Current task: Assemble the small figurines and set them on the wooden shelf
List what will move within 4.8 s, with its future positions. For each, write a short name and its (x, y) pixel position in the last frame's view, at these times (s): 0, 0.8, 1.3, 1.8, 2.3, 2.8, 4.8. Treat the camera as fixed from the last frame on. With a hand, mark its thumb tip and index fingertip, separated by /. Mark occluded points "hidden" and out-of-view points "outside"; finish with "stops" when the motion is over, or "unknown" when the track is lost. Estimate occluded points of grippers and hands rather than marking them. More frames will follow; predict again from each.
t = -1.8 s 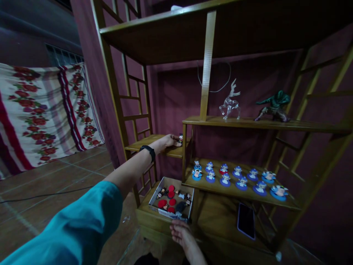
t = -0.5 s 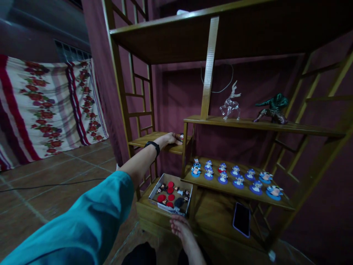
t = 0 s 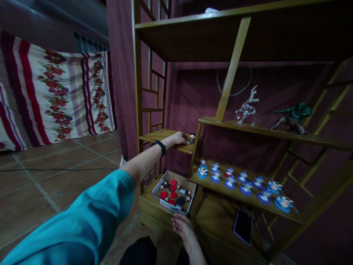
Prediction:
dark round figurine base: (180, 201) (180, 201) (180, 201) (180, 201) (179, 202) (176, 192) hidden
left hand: (190, 145)/(190, 140) (157, 196)/(158, 192) (162, 185)/(161, 183) (159, 181)/(159, 179) (160, 181)/(161, 179) (171, 189)/(171, 187) unknown
right hand: (176, 219)/(176, 216) (173, 219)/(173, 217) (177, 210)/(177, 209) (180, 200)/(178, 195) (181, 202)/(179, 198) (177, 190)/(178, 189) (181, 199)/(183, 193)

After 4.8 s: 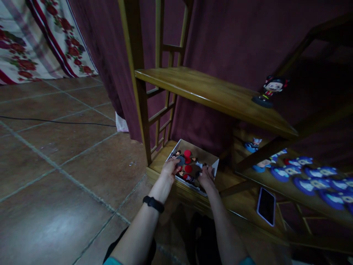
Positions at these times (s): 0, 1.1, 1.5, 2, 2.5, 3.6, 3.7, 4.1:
small figurine with black hair buns: (205, 167) (196, 162) stops
right hand: (200, 176)/(201, 168) (196, 163)/(198, 158) (193, 163)/(195, 158) stops

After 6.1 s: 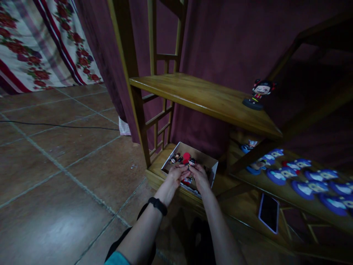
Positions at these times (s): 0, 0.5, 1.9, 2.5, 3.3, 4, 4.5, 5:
small figurine with black hair buns: (191, 163) (190, 164) (188, 163) (190, 159) (187, 159) (187, 161) (191, 164) (194, 190)
dark round figurine base: hidden hidden (187, 169) (188, 165) (186, 164) (185, 165) (189, 170) (194, 197)
left hand: (188, 167)/(186, 166) (188, 167)/(185, 167) (186, 166)/(184, 164) (189, 167)/(186, 162) (190, 168)/(185, 162) (191, 168)/(183, 162) (192, 172)/(188, 166) (194, 200)/(194, 191)
right hand: (190, 167)/(191, 165) (189, 168)/(190, 167) (192, 166)/(191, 163) (193, 167)/(193, 162) (192, 167)/(191, 162) (191, 168)/(190, 163) (194, 172)/(194, 167) (200, 203)/(200, 191)

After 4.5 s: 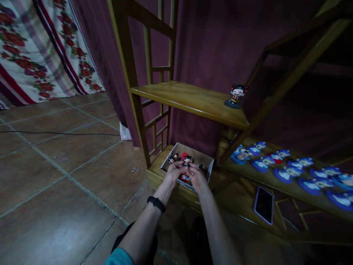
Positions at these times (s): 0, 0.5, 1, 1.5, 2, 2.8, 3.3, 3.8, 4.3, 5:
small figurine with black hair buns: (187, 161) (190, 183) (185, 206) (185, 208) (187, 217) (189, 218) (188, 215) (186, 212) (184, 206) (185, 206)
dark round figurine base: (185, 166) (190, 190) (185, 214) (184, 217) (186, 227) (189, 227) (187, 224) (186, 220) (185, 213) (186, 216)
left hand: (188, 168)/(185, 163) (190, 192)/(190, 184) (188, 219)/(188, 207) (187, 218)/(186, 210) (191, 227)/(190, 220) (191, 229)/(187, 217) (193, 229)/(185, 213) (192, 226)/(191, 214) (190, 218)/(190, 207) (190, 217)/(190, 211)
right hand: (190, 168)/(190, 164) (196, 194)/(195, 184) (190, 219)/(190, 205) (188, 223)/(188, 209) (189, 233)/(188, 219) (190, 238)/(189, 222) (191, 234)/(189, 216) (192, 221)/(191, 210) (191, 212)/(189, 204) (191, 216)/(190, 206)

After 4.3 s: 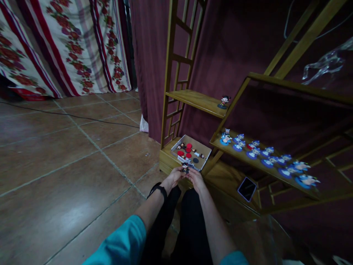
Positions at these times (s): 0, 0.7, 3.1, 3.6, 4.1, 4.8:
dark round figurine base: (185, 172) (185, 173) (179, 171) (178, 169) (180, 168) (184, 171)
left hand: (187, 175)/(188, 169) (188, 174)/(188, 171) (182, 170)/(179, 164) (182, 170)/(180, 165) (184, 172)/(183, 168) (187, 173)/(185, 168)

